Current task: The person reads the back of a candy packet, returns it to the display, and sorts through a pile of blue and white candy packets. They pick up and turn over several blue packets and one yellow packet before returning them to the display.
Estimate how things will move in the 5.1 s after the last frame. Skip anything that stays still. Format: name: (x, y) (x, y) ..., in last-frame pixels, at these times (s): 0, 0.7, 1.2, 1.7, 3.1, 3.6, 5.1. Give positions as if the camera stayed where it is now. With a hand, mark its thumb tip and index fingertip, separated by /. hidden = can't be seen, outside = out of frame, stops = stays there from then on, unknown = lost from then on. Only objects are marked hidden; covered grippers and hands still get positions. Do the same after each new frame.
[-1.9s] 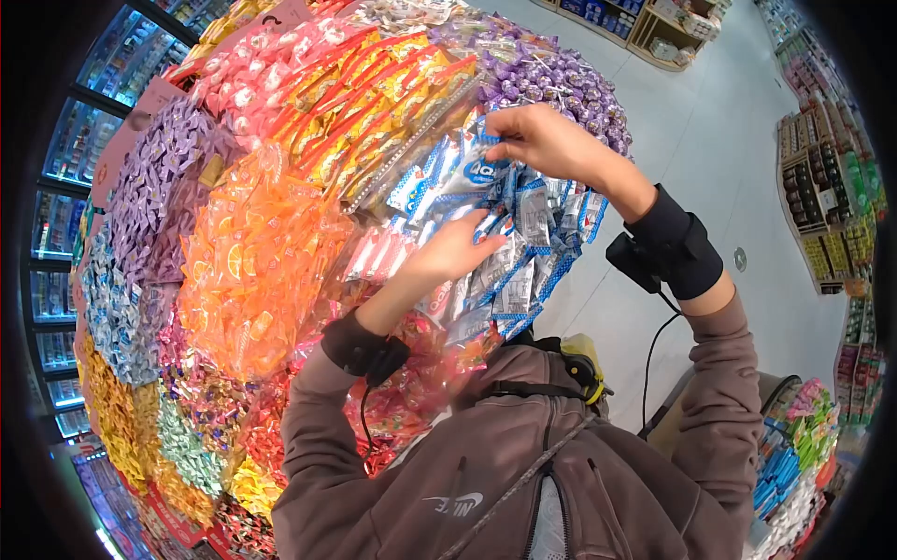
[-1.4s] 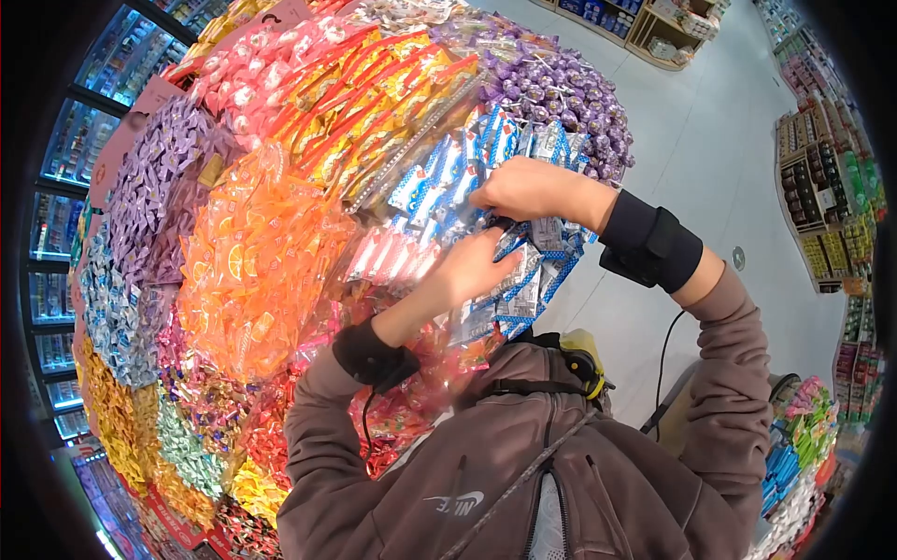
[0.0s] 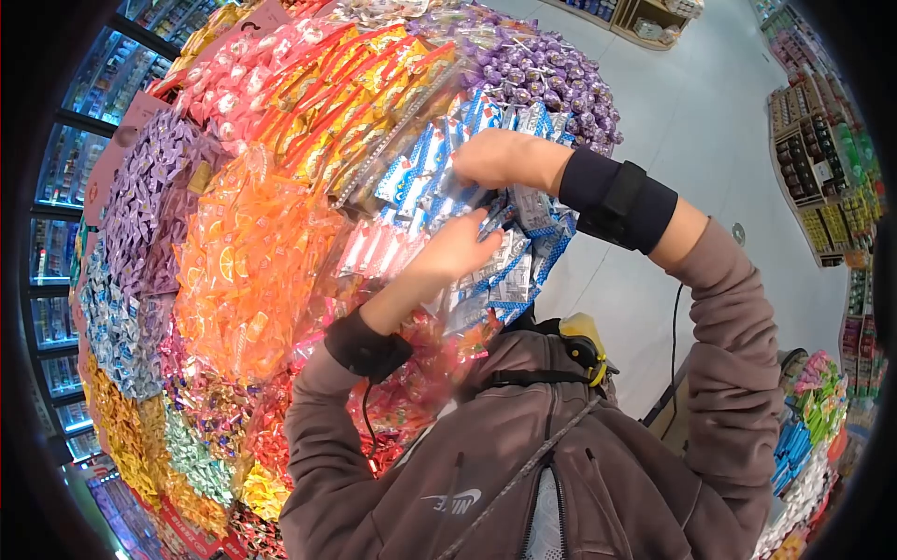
left hand: (503, 234)/(484, 213) (486, 222)/(478, 214) (540, 212)/(554, 211) (524, 203)/(539, 199) (437, 139)/(469, 130) (465, 165)/(473, 161) (409, 202)/(375, 187)
right hand: (481, 182)/(474, 179) (519, 147)/(507, 137) (586, 117)/(574, 105) (565, 149)/(554, 139) (520, 164)/(517, 159) (507, 178)/(503, 169) (518, 132)/(517, 127)

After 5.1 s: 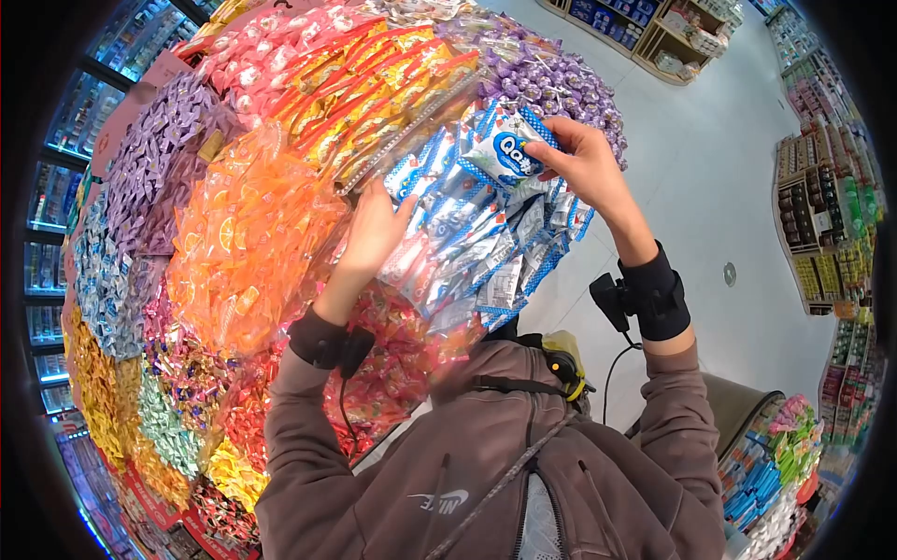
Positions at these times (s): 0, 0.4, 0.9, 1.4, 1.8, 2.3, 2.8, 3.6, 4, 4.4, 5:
blue and white QQ candy packet: (507, 151) (504, 147) (490, 132) (416, 161) (403, 180) (413, 179) (410, 179) (421, 176) hidden hidden hidden
left hand: (413, 199)/(382, 181) (424, 165)/(404, 171) (460, 175)/(445, 164) (466, 185)/(453, 176) (463, 186)/(447, 178) (411, 195)/(390, 191) (390, 161)/(394, 180) (417, 179)/(427, 169) (414, 175)/(421, 170) (393, 168)/(398, 166) (409, 178)/(403, 175)
right hand: (528, 146)/(528, 142) (522, 143)/(521, 136) (507, 126)/(507, 115) (419, 146)/(406, 141) (418, 169)/(414, 164) (428, 166)/(426, 162) (432, 170)/(430, 165) (439, 173)/(438, 170) (434, 169)/(431, 167) (410, 169)/(407, 167) (457, 133)/(447, 131)

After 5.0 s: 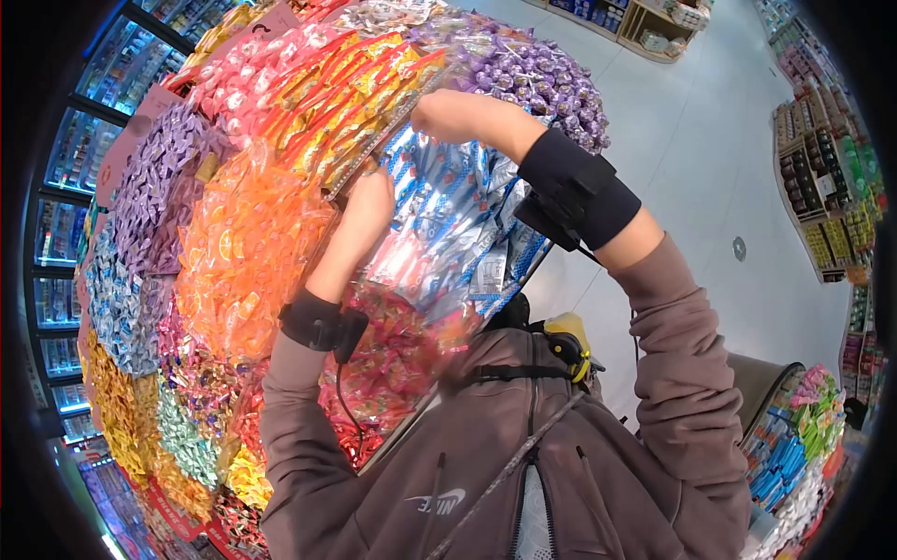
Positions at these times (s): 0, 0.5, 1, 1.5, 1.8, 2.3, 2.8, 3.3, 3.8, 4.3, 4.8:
blue and white QQ candy packet: hidden hidden (521, 128) (508, 111) (473, 120) (445, 180) (443, 185) (448, 219) (455, 101) (449, 97) (456, 106)
left hand: (390, 178)/(385, 175) (398, 185)/(394, 178) (515, 136)/(499, 130) (489, 100)/(480, 98) (427, 106)/(428, 107) (410, 149)/(413, 151) (411, 156)/(415, 159) (434, 223)/(429, 215) (418, 159)/(415, 145) (470, 146)/(447, 136) (478, 159)/(474, 149)
right hand: (428, 129)/(419, 129) (539, 104)/(523, 93) (564, 143)/(553, 130) (554, 141)/(551, 125) (521, 126)/(519, 109) (461, 193)/(460, 188) (459, 202)/(455, 198) (459, 222)/(453, 204) (490, 81)/(482, 75) (460, 72)/(458, 67) (461, 87)/(459, 80)

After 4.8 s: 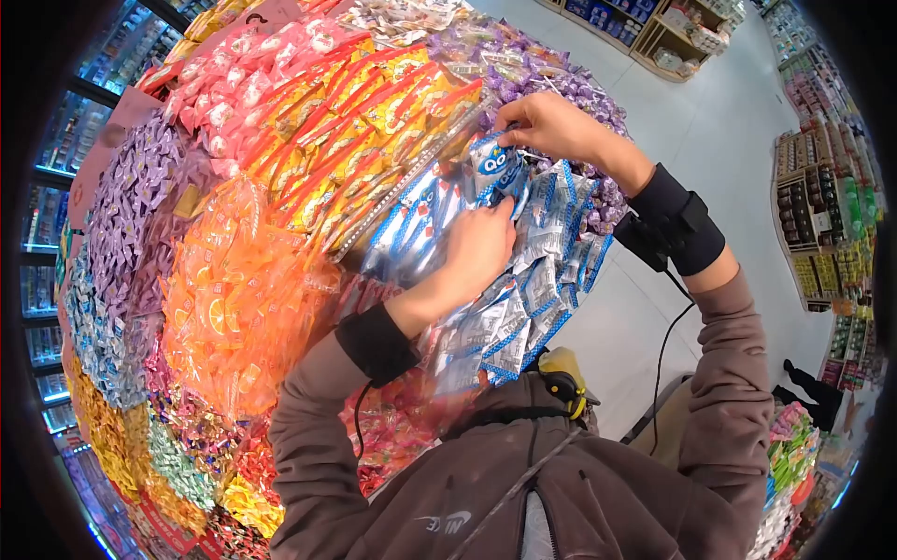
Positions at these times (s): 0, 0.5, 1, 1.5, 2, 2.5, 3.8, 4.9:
blue and white QQ candy packet: (495, 165) (494, 187) (495, 205) (493, 161) (495, 171) (482, 184) (483, 207) (490, 170)
left hand: (510, 227)/(506, 213) (514, 238)/(514, 214) (509, 240)/(514, 216) (497, 220)/(495, 190) (504, 230)/(495, 207) (511, 237)/(509, 211) (510, 239)/(507, 214) (510, 212)/(476, 180)
right hand: (505, 143)/(502, 131) (507, 182)/(498, 173) (505, 205)/(503, 204) (494, 138)/(486, 136) (513, 165)/(498, 156) (485, 166)/(479, 162) (481, 194)/(486, 188) (495, 153)/(484, 150)

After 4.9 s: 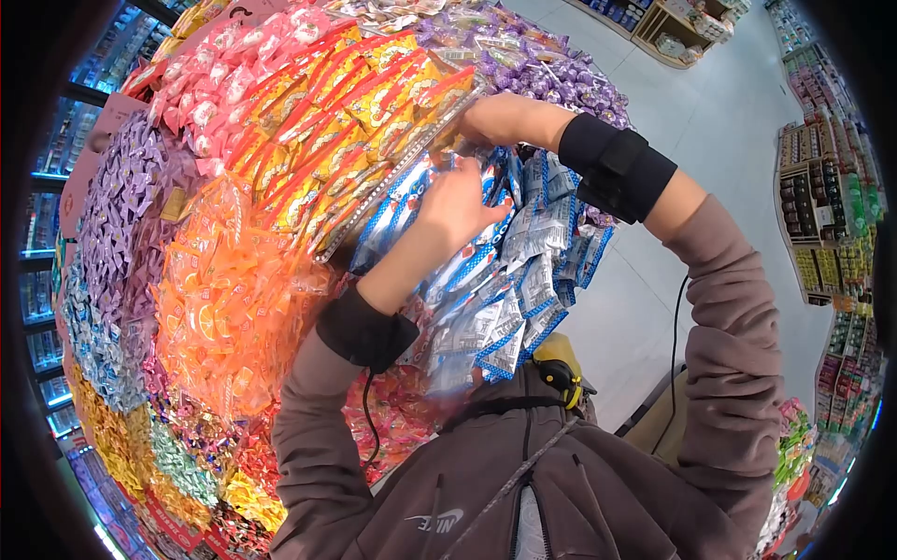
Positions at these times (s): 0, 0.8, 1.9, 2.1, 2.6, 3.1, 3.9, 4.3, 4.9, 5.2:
blue and white QQ candy packet: (484, 161) (467, 187) hidden hidden hidden hidden hidden hidden hidden hidden
blue and white QQ candy packet: hidden hidden hidden hidden (514, 175) (525, 146) (365, 249) (364, 283) (410, 279) (421, 273)
left hand: (504, 207)/(469, 172) (500, 236)/(491, 193) (492, 217)/(475, 208) (465, 204)/(453, 201) (508, 170)/(490, 168) (518, 142)/(500, 139) (330, 257)/(331, 252) (332, 292)/(336, 284) (388, 291)/(392, 272) (424, 286)/(406, 271)
right hand: (489, 143)/(478, 140) (487, 179)/(457, 173) (469, 187)/(458, 180) (475, 152)/(469, 140) (605, 170)/(598, 151) (616, 208)/(609, 194) (509, 313)/(498, 291) (448, 317)/(432, 294) (478, 336)/(466, 313) (477, 331)/(466, 309)

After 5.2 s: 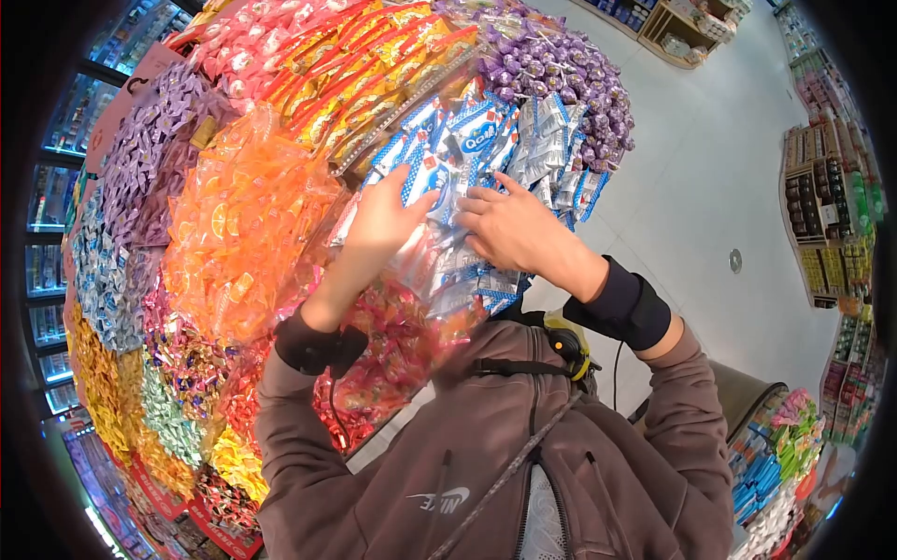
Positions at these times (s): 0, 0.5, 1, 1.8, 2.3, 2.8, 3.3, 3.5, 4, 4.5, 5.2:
blue and white QQ candy packet: hidden hidden hidden hidden hidden (550, 76) (525, 97) (509, 104) (485, 140) (485, 142) (497, 144)
left hand: (428, 192)/(412, 182) (439, 188)/(421, 181) (441, 205)/(430, 194) (558, 119)/(545, 109) (563, 116)/(549, 110) (522, 51)/(519, 56) (487, 57)/(483, 62) (472, 68)/(469, 72) (441, 105)/(442, 108) (453, 131)/(452, 136) (464, 129)/(463, 136)
right hand: (477, 240)/(467, 219) (484, 235)/(469, 219) (489, 233)/(464, 217) (629, 137)/(616, 125) (635, 151)/(626, 139) (614, 109)/(606, 94) (566, 96)/(546, 98) (548, 107)/(538, 107) (514, 134)/(505, 137) (515, 132)/(507, 136) (523, 130)/(519, 131)

